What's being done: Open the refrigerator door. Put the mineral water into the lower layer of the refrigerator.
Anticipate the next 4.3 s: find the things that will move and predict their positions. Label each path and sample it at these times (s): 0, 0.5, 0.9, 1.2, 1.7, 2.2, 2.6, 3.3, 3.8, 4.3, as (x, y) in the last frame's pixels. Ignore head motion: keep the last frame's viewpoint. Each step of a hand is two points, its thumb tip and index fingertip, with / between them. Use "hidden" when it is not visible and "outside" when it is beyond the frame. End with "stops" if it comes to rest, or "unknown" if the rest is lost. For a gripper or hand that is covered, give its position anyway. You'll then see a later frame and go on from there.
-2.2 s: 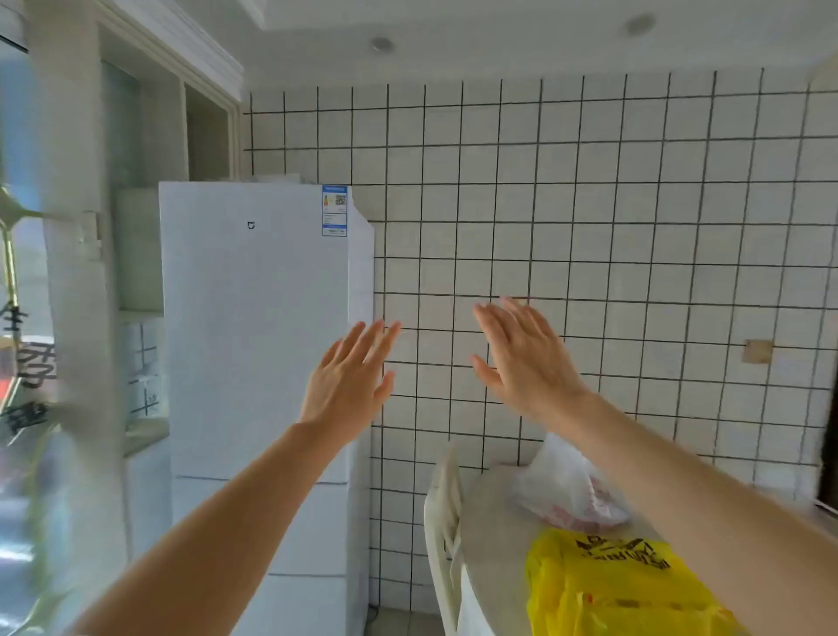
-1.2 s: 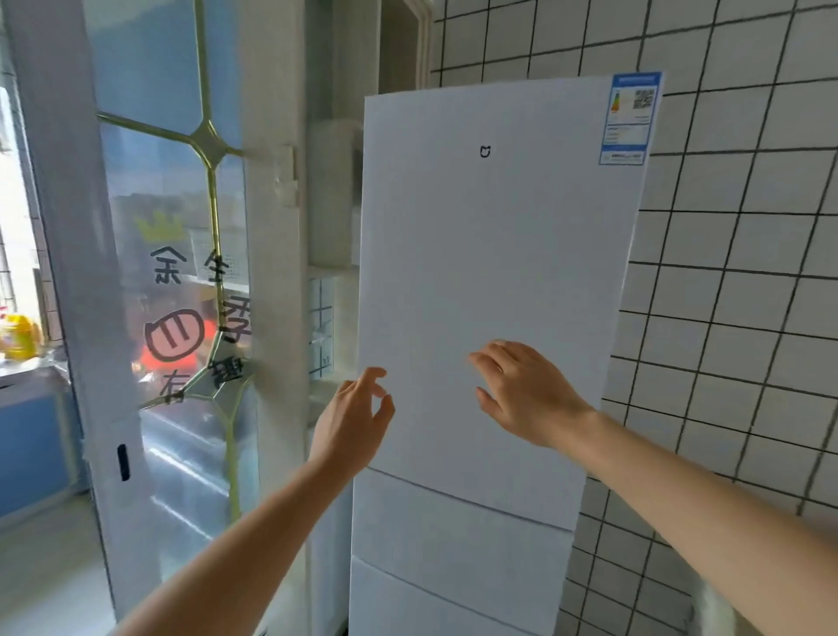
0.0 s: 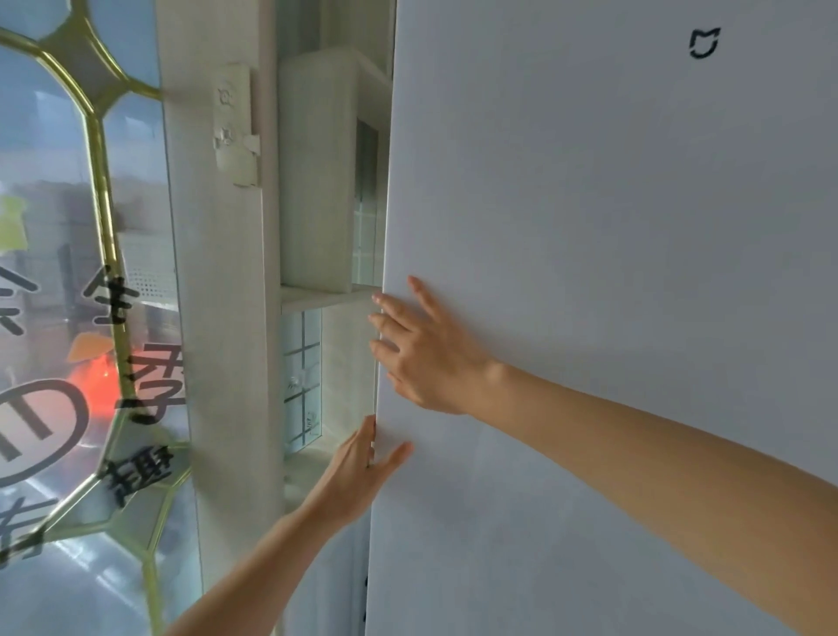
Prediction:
white upper refrigerator door: (602, 321) (604, 331) (635, 407) (785, 583) hidden hidden hidden hidden hidden hidden
left hand: (412, 442)/(399, 433) (409, 470)/(373, 457) (375, 601)/(342, 535) outside unknown
right hand: (395, 367)/(389, 337) (394, 374)/(381, 358) (344, 446)/(345, 419) outside unknown

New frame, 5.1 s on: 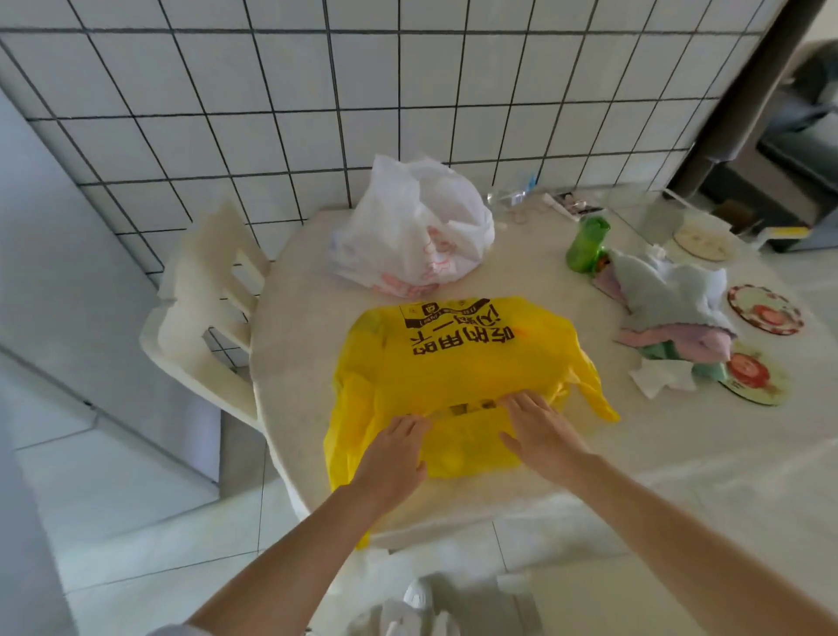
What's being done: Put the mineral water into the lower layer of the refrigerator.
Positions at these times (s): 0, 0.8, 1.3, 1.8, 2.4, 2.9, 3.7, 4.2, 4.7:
water bottle with red and white label: hidden hidden (488, 411) (488, 411) (488, 411) (488, 411) (484, 400) (478, 393) (424, 450)
water bottle with red and white label: hidden hidden hidden (528, 355) (528, 355) (528, 355) (535, 366) (547, 384) (547, 430)
left hand: (427, 453)/(434, 415) (373, 468)/(375, 462) (360, 436)/(356, 393) (352, 373)/(369, 331) (349, 347)/(362, 326) (446, 339)/(441, 324) (517, 381)/(468, 358) (516, 376)/(464, 354) (477, 451)/(416, 414)
right hand: (496, 426)/(497, 394) (540, 466)/(536, 462) (539, 410)/(527, 385) (546, 340)/(531, 320) (537, 318)/(529, 311) (530, 315)/(528, 306) (513, 354)/(535, 339) (528, 386)/(549, 360) (531, 457)/(546, 400)

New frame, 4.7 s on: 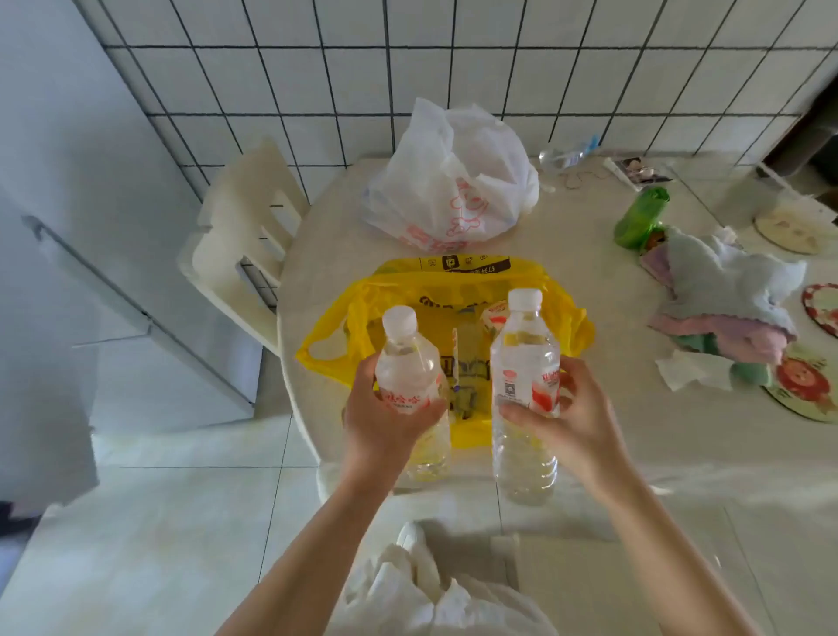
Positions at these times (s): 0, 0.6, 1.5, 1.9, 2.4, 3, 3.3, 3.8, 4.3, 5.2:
water bottle with red and white label: (412, 396) outside outside outside outside outside outside outside outside outside
water bottle with red and white label: (525, 393) outside outside outside outside outside outside outside outside outside
left hand: (448, 400)/(396, 355) outside outside outside outside outside outside outside outside outside
right hand: (496, 413)/(530, 364) outside/(345, 588) outside outside outside outside outside outside outside outside

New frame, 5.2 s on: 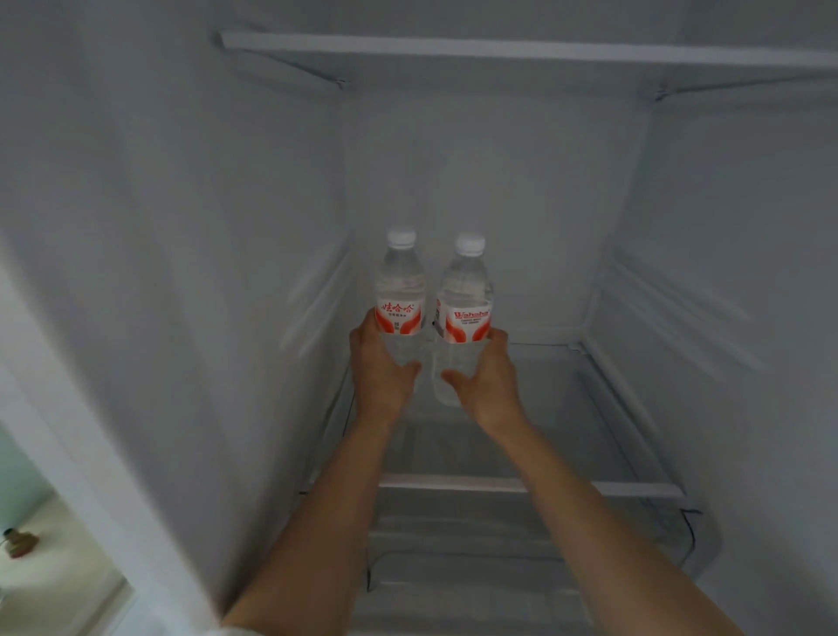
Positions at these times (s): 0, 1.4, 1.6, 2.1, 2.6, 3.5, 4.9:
water bottle with red and white label: (401, 315) (381, 288) (381, 288) (381, 288) hidden hidden hidden
water bottle with red and white label: (465, 321) (438, 291) (438, 291) (438, 291) hidden hidden hidden
left hand: (421, 365)/(390, 317) (395, 374)/(379, 340) (425, 449)/(423, 409) outside unknown
right hand: (443, 371)/(475, 333) (467, 369)/(498, 339) (512, 460)/(540, 420) outside unknown

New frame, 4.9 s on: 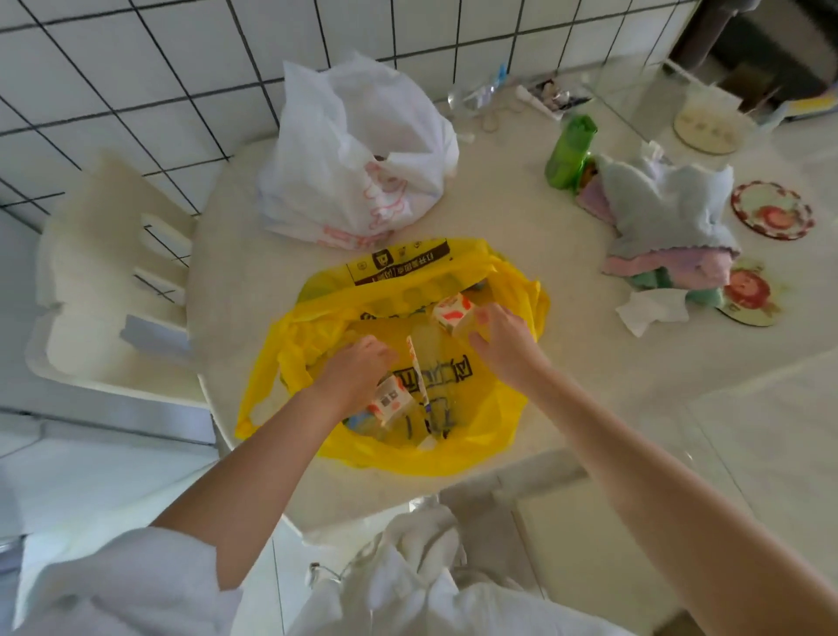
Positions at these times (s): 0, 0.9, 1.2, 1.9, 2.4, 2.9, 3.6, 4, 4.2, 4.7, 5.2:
water bottle with red and white label: (386, 396) (385, 398) (389, 392) (371, 360) (352, 591) outside outside outside outside outside outside
water bottle with red and white label: (461, 319) (461, 336) (466, 353) (474, 366) (483, 522) outside outside outside outside outside outside
left hand: (378, 377)/(399, 348) (366, 398)/(396, 377) (369, 400)/(400, 365) (392, 388)/(370, 339) (379, 569)/(368, 536) outside outside outside outside outside outside
right hand: (472, 327)/(477, 310) (438, 327)/(470, 312) (441, 350)/(468, 343) (459, 376)/(467, 359) (474, 519)/(463, 507) outside outside outside outside outside outside

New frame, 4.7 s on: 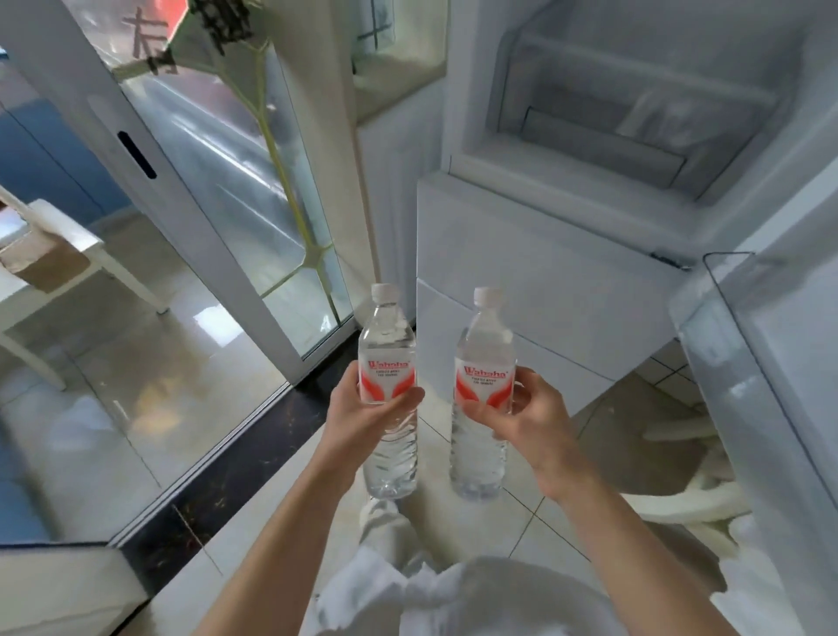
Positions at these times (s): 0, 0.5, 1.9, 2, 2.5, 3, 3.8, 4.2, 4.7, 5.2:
water bottle with red and white label: (389, 391) (421, 176) outside outside outside outside outside outside stops
water bottle with red and white label: (482, 391) (500, 184) outside outside outside outside outside stops
left hand: (423, 400)/(399, 371) (448, 205)/(440, 185) outside outside outside outside outside outside outside (584, 245)/(596, 244)
right hand: (461, 406)/(485, 375) (484, 212)/(514, 202) outside outside outside (693, 2)/outside outside outside (711, 26)/(748, 11) (610, 273)/(641, 274)

